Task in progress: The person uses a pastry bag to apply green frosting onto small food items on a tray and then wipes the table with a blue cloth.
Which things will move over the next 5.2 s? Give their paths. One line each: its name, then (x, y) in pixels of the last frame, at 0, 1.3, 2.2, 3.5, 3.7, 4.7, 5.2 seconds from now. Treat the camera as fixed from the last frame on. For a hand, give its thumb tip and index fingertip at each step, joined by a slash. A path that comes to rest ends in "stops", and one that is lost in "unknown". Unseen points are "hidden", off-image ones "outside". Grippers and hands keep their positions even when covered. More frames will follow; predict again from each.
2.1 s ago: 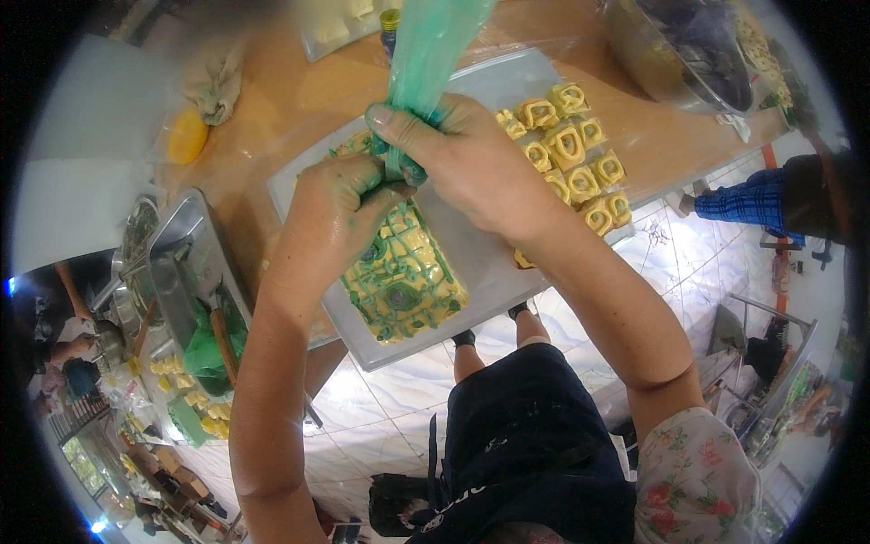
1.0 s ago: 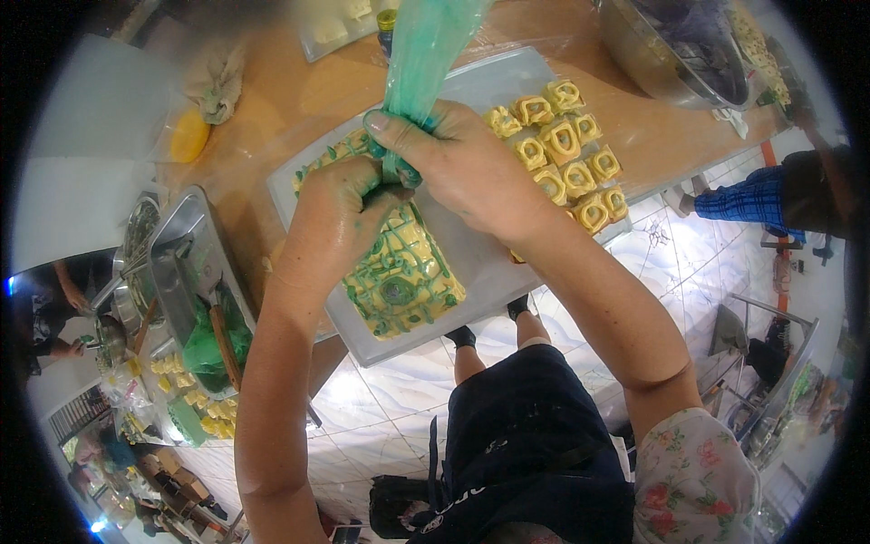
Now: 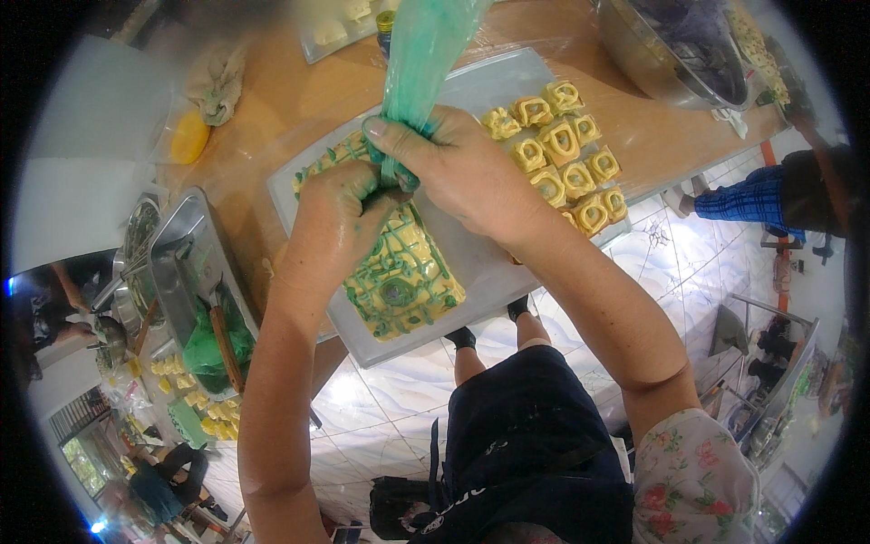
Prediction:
translucent green piping bag: (415, 76) (414, 79) (394, 48) (402, 47) (404, 50) (428, 49) (437, 60)
left hand: (397, 199)/(393, 187) (399, 207)/(393, 191) (399, 188)/(395, 173) (392, 175)/(394, 164) (392, 177)/(389, 170) (389, 186)/(377, 177) (399, 207)/(387, 199)
right hand: (372, 132)/(379, 148) (373, 125)/(381, 144) (357, 101)/(373, 117) (359, 80)/(367, 123) (358, 85)/(373, 131) (384, 76)/(391, 122) (398, 84)/(406, 132)

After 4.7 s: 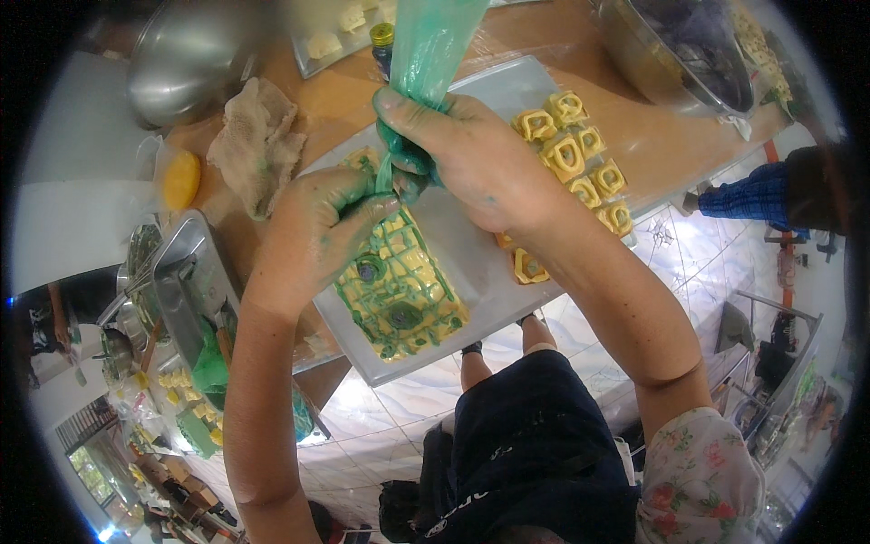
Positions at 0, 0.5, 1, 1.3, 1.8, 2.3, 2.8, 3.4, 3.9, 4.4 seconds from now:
translucent green piping bag: (424, 68) (434, 80) (442, 105) (441, 111) (445, 116) (448, 117) (449, 117) (435, 128) (456, 155) (457, 158)
left hand: (390, 213)/(377, 202) (400, 234)/(388, 224) (424, 258)/(413, 242) (424, 257)/(408, 248) (424, 259)/(406, 248) (424, 254)/(410, 244) (425, 257)/(413, 245) (413, 284)/(405, 263) (432, 286)/(424, 270) (433, 286)/(430, 269)
right hand: (379, 101)/(389, 148) (393, 113)/(404, 160) (404, 153)/(402, 184) (405, 158)/(402, 185) (414, 162)/(407, 189) (420, 163)/(409, 188) (416, 164)/(414, 184) (394, 190)/(399, 211) (427, 210)/(415, 220) (429, 213)/(417, 219)

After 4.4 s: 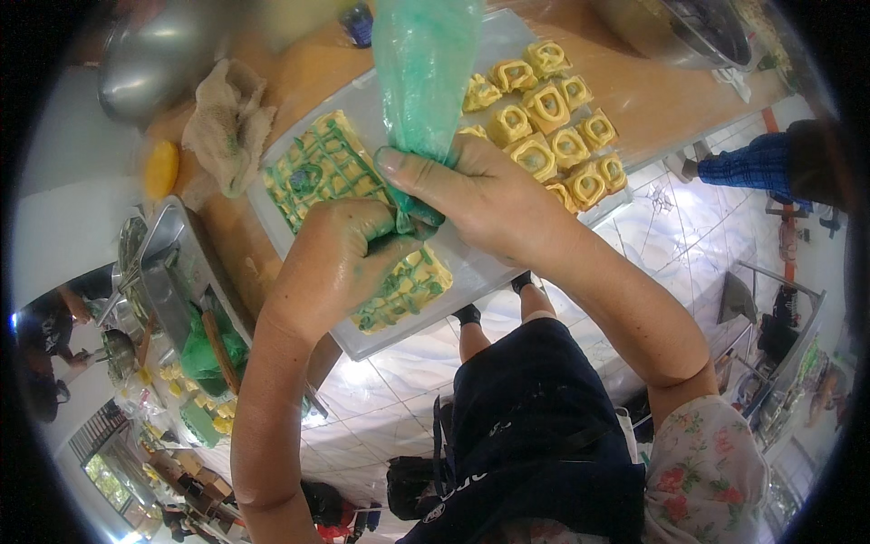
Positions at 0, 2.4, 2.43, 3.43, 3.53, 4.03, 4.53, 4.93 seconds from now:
translucent green piping bag: (423, 109) hidden hidden hidden hidden hidden hidden outside
left hand: (408, 249)/(404, 231) (204, 513)/(198, 500) (203, 512)/(198, 500) (185, 500)/(177, 484) (183, 498)/(174, 483) (141, 461)/(127, 434) (75, 323)/(57, 247) (189, 247)/(180, 237)

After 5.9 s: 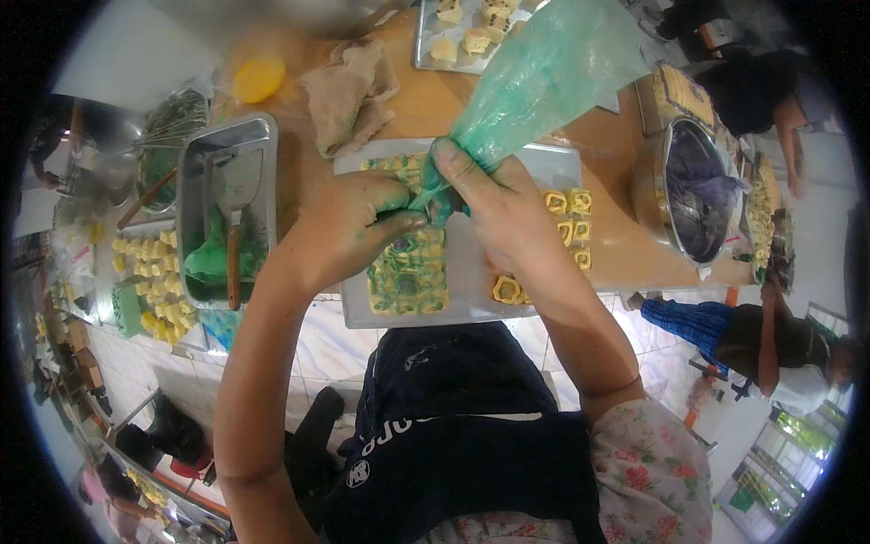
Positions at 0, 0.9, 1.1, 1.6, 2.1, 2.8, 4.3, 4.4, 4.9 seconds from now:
translucent green piping bag: (514, 103) (493, 123) (492, 126) (487, 131) (445, 97) (425, 93) (420, 107) (421, 106) (432, 105)
left hand: (411, 227)/(396, 215) (408, 221)/(399, 214) (409, 223)/(398, 216) (408, 225)/(397, 218) (400, 219)/(393, 208) (403, 212)/(388, 204) (397, 224)/(398, 210) (397, 224)/(398, 210) (375, 225)/(365, 195)
right hand: (448, 152)/(437, 164) (436, 167)/(428, 174) (432, 172)/(425, 178) (427, 174)/(420, 181) (403, 143)/(403, 163) (393, 139)/(389, 155) (392, 156)/(389, 166) (393, 159)/(392, 168) (398, 164)/(400, 173)

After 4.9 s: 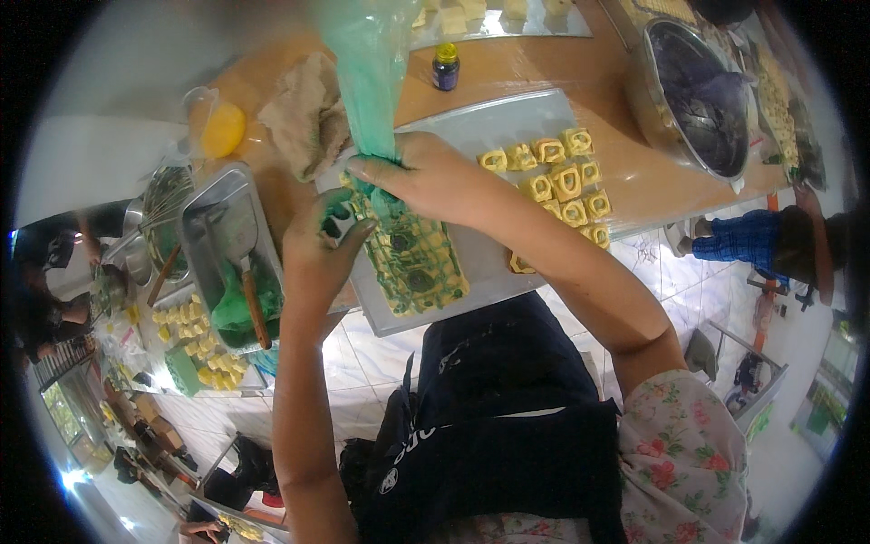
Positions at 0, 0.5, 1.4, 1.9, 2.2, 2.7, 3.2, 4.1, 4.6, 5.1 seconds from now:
translucent green piping bag: (371, 98) (695, 116) (262, 497) (236, 488) (223, 459) (221, 432) (206, 371) (178, 356) (188, 360) (187, 355)
crumpled bright green plastic bag: (235, 307) (235, 307) (235, 307) (235, 307) (235, 307) (234, 307) (140, 367) (216, 386) stops
left hand: (367, 231)/(348, 206) (222, 426)/(203, 419) (251, 506)/(252, 488) (246, 489)/(236, 477) (235, 452)/(228, 441) (230, 443)/(220, 428) (199, 387)/(189, 358) (210, 391)/(193, 365) (220, 401)/(205, 372) (219, 392)/(203, 367)
right hand: (354, 169)/(368, 175) (605, 158)/(582, 133) (225, 471)/(205, 471) (212, 486)/(200, 490) (188, 455)/(166, 434) (230, 286)/(221, 270) (149, 346)/(129, 334) (211, 353)/(212, 336) (204, 367)/(204, 354) (204, 377)/(205, 358)

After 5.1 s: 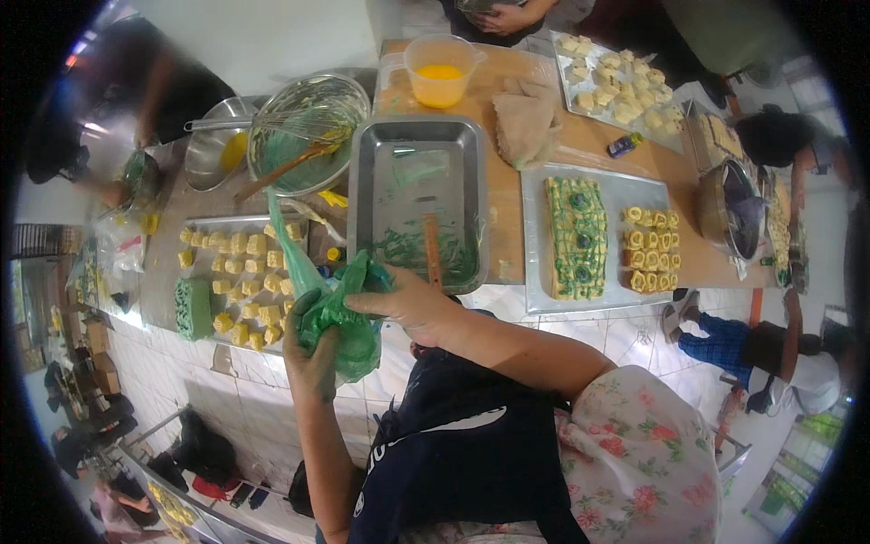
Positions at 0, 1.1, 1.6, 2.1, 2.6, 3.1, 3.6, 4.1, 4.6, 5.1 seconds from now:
translucent green piping bag: (303, 272) (315, 261) (261, 293) (227, 309) (242, 308) (267, 310) (356, 291) (391, 269) (385, 239) (357, 214)
crumpled bright green plastic bag: (344, 321) (366, 322) (295, 351) (264, 358) (276, 361) (305, 371) (393, 357) (442, 341) (429, 312) (389, 290)
left hand: (334, 331)/(317, 296) (342, 328)/(324, 291) (285, 355)/(270, 316) (255, 362)/(236, 326) (267, 363)/(248, 326) (292, 373)/(273, 332) (383, 367)/(357, 317) (413, 343)/(383, 296) (396, 308)/(374, 262) (360, 286)/(344, 240)
right hand: (349, 301)/(342, 283) (405, 296)/(394, 274) (408, 330)/(377, 318) (388, 358)/(370, 337) (388, 371)/(377, 350) (392, 374)/(382, 350) (463, 351)/(440, 332) (477, 333)/(462, 312) (458, 312)/(447, 294) (419, 290)/(418, 275)

